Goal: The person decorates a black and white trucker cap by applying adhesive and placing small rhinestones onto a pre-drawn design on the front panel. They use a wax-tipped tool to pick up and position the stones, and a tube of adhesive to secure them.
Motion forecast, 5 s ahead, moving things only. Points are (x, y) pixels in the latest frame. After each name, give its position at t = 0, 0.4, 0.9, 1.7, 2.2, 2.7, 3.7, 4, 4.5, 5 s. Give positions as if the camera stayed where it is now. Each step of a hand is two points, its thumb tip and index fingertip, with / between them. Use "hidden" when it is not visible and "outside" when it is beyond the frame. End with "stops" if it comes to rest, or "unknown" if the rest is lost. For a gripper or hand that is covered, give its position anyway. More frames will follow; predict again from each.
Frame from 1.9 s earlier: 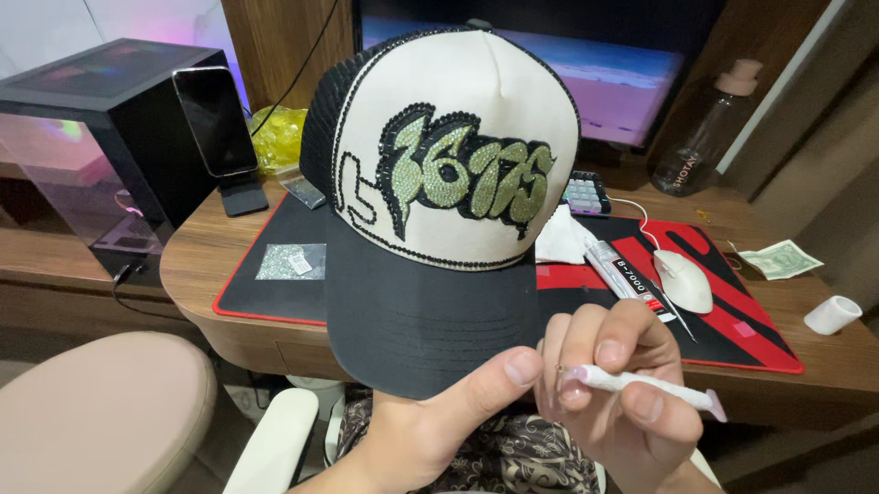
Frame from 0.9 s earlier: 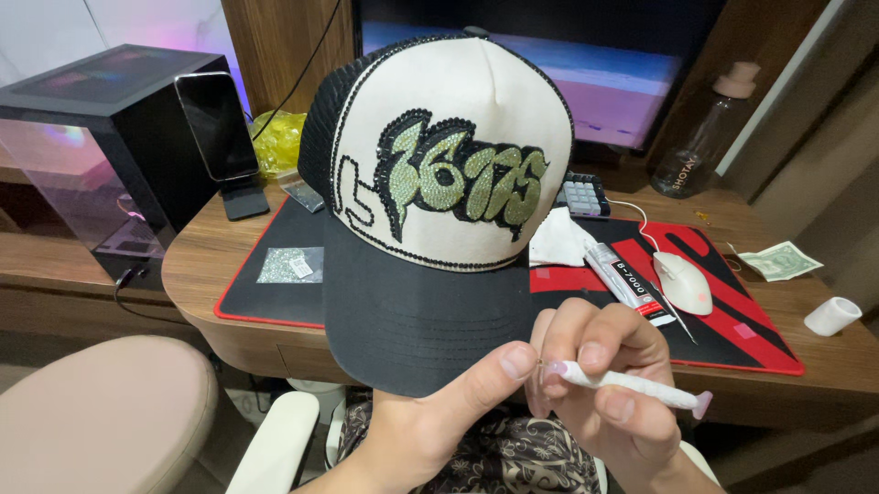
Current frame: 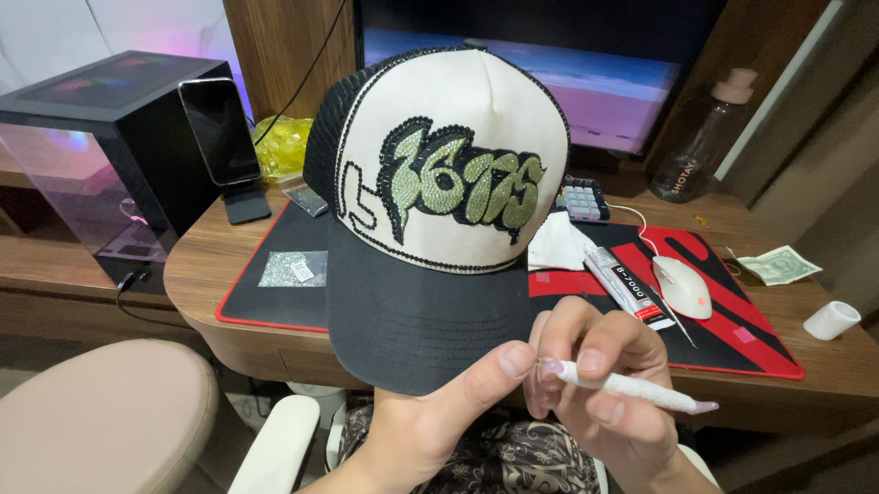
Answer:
white rhinestone picker pen with pink ends: (630, 387) (632, 388) (633, 388) (629, 385) (634, 376) (628, 378) (634, 375) (632, 374) (635, 367) (633, 366)
left hand: (519, 349)/(524, 351) (523, 348)/(529, 358) (523, 348)/(526, 360) (521, 345)/(521, 348) (509, 341)/(501, 287) (520, 344)/(517, 340) (512, 343)/(502, 296) (516, 342)/(505, 295) (514, 341)/(510, 300) (515, 339)/(506, 304)

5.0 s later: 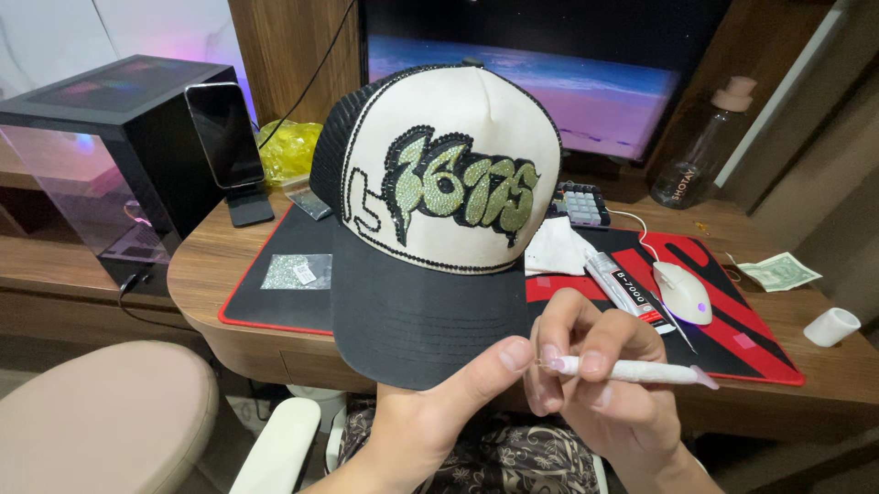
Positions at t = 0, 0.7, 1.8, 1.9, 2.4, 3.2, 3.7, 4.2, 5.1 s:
black and white trucker cap: (433, 225) (436, 231) (432, 208) (443, 209) (476, 237) (415, 217) (428, 219) (453, 236) (469, 250)
white rhinestone picker pen with pink ends: (632, 370) (645, 337) (658, 252) (670, 251) (622, 276) (551, 317) stops
B-7000 glue tube: (628, 291) (628, 291) (628, 291) (628, 291) (628, 291) (628, 291) (607, 282) (673, 237) (643, 252)
left hand: (516, 343)/(508, 309) (526, 367)/(512, 287) (479, 286)/(459, 240) (478, 286)/(456, 229) (503, 310)/(483, 254) (400, 216)/(416, 201) (364, 224)/(407, 199) (422, 263)/(462, 230) (455, 274)/(470, 233)
right hand: (591, 389)/(589, 377) (648, 355)/(640, 333) (625, 232)/(614, 239) (645, 219)/(615, 217) (571, 238)/(580, 218) (571, 303)/(553, 287) (593, 293)/(609, 260) (690, 223)/(666, 208) (682, 212)/(679, 187)

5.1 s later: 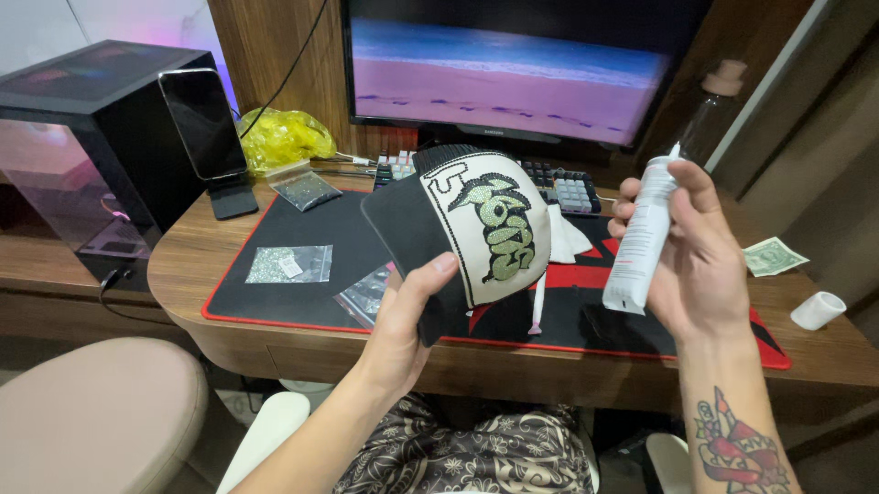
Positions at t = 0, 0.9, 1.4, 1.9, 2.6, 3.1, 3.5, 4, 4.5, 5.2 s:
black and white trucker cap: (461, 236) (468, 243) (480, 250) (496, 254) (505, 242) stops
B-7000 glue tube: (643, 233) (804, 326) (797, 269) (805, 292) (805, 313) (789, 310) (785, 309) stops
left hand: (447, 261)/(462, 218) (435, 251)/(474, 230) (457, 267)/(489, 229) (474, 299)/(497, 247) (479, 355)/(487, 284) (485, 361)/(495, 309) (486, 362)/(494, 314) (487, 365)/(491, 310) (493, 363)/(509, 294) (494, 364)/(514, 294)
right hand: (676, 194)/(673, 168) (708, 214)/(775, 196) (737, 235)/(635, 233) (665, 266)/(662, 243) (677, 286)/(690, 262) (665, 279)/(683, 260) stops

